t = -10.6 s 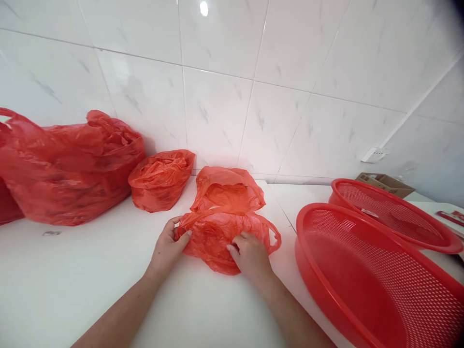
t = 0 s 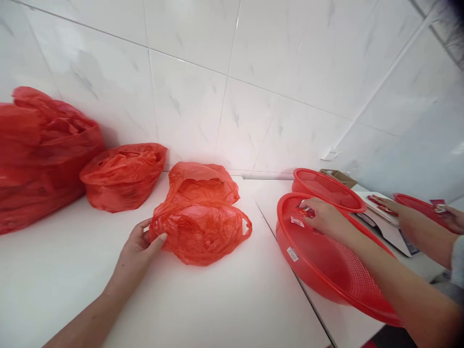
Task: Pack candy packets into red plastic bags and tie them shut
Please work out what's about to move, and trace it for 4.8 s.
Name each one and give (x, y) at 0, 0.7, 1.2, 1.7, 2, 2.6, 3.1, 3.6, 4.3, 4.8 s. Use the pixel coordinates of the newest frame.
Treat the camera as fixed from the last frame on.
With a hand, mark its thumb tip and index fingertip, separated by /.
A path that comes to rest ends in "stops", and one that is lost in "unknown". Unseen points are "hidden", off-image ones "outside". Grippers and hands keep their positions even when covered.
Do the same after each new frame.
red plastic bag with handles: (201, 233) (197, 237) (200, 234) (200, 234) (200, 236) (198, 237) (197, 233) (196, 221) (201, 225) (208, 222)
handful of candy packets: (307, 210) (184, 237) stops
white and red candy packet: (297, 221) (297, 221) (297, 221) (270, 211) (248, 203) (197, 224) stops
left hand: (167, 230)/(160, 218) (162, 234)/(159, 220) (164, 233)/(160, 220) (164, 233)/(160, 219) (163, 235)/(160, 220) (163, 237)/(161, 221) (169, 241)/(161, 222) (152, 236)/(144, 218) (154, 249)/(130, 217) unknown
right hand: (300, 218)/(299, 212) (213, 223)/(207, 209) unknown

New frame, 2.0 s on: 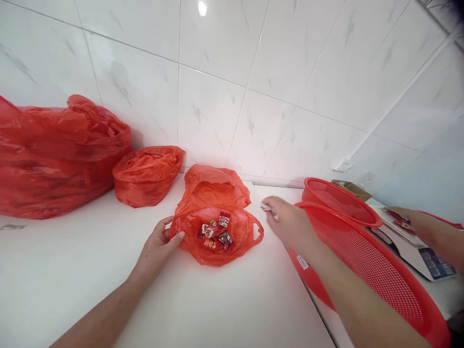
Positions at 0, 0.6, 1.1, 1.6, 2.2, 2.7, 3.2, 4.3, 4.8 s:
red plastic bag with handles: (216, 235) (214, 236) (213, 232) (214, 221) (217, 225) (224, 222) (217, 220) (214, 227) (226, 217)
white and red candy packet: (266, 207) (217, 223) (217, 223) (217, 223) (217, 223) (217, 223) hidden hidden hidden
left hand: (185, 230)/(180, 217) (185, 232)/(181, 218) (190, 237)/(181, 219) (176, 230)/(169, 214) (179, 242)/(159, 211) unknown
right hand: (273, 212)/(263, 206) (253, 232)/(268, 221) (235, 224)/(235, 219) (259, 207)/(258, 206) (282, 212)/(271, 204) (242, 221)/(242, 211) (258, 221)/(256, 217) (241, 231)/(241, 220) unknown

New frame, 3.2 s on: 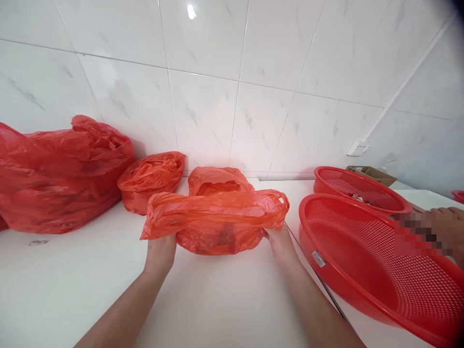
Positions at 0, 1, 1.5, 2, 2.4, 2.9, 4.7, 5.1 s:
red plastic bag with handles: (218, 222) (216, 230) (227, 218) (227, 219) (226, 223) (224, 226) (236, 239) (224, 232)
left hand: (178, 215)/(177, 210) (199, 227)/(194, 214) (201, 206)/(204, 204) (197, 211)/(197, 206) (207, 230)/(204, 227) (192, 221)/(194, 218) (232, 197)/(240, 197) (221, 194)/(203, 159)
right hand: (262, 220)/(260, 215) (245, 232)/(245, 219) unknown

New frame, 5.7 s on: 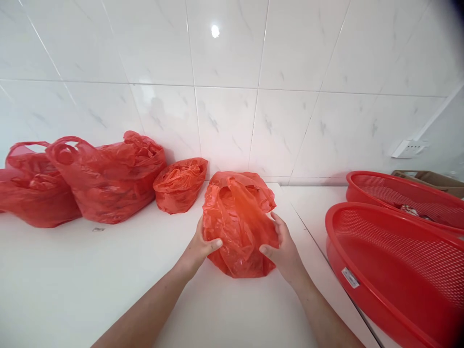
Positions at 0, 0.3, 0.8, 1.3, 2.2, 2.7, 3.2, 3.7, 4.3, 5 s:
red plastic bag with handles: (239, 235) (243, 245) (244, 244) (247, 247) (244, 257) (239, 264) (245, 277) (245, 284) (254, 281) (246, 278)
left hand: (225, 239)/(217, 210) (229, 228)/(231, 225) (231, 229)/(233, 222) (221, 227)/(225, 222) (222, 236)/(226, 236) (229, 238)/(222, 248) (234, 245)/(223, 254) (242, 251)/(233, 252) (262, 271)/(249, 232) (240, 237)/(246, 240)
right hand: (258, 246)/(272, 213) (260, 239)/(256, 233) (270, 244)/(264, 213) (283, 224)/(272, 220) (273, 237)/(277, 238) (248, 244)/(248, 249) (268, 238)/(259, 264) (236, 267)/(233, 248) (252, 240)/(257, 258) (261, 236)/(251, 258)

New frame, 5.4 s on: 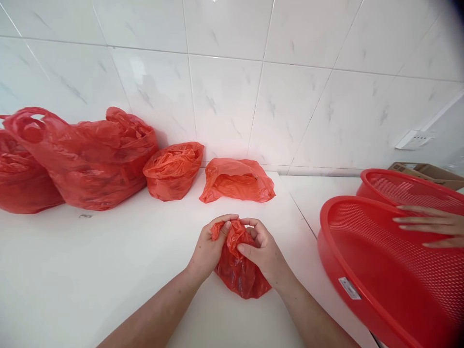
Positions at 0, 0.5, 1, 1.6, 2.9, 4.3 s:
red plastic bag with handles: (239, 263) (239, 234) (231, 231) (233, 233) (241, 221) (133, 230)
left hand: (233, 221)/(237, 216) (230, 202)/(234, 196) (223, 212)/(226, 202) (225, 221)/(225, 210) (206, 205)/(210, 215) (206, 225)/(211, 215)
right hand: (240, 244)/(240, 224) (241, 214)/(240, 202) (238, 214)/(238, 215) (239, 215)/(232, 210) (269, 209)/(268, 203) (241, 208)/(244, 208)

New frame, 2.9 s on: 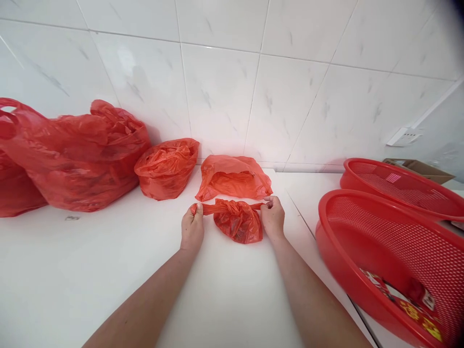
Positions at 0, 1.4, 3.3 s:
red plastic bag with handles: (238, 220) (124, 232) (124, 232)
left hand: (202, 204)/(206, 214) (202, 224)/(208, 214) unknown
right hand: (266, 207)/(264, 200) (238, 206)/(241, 206) (268, 248)/(277, 255)

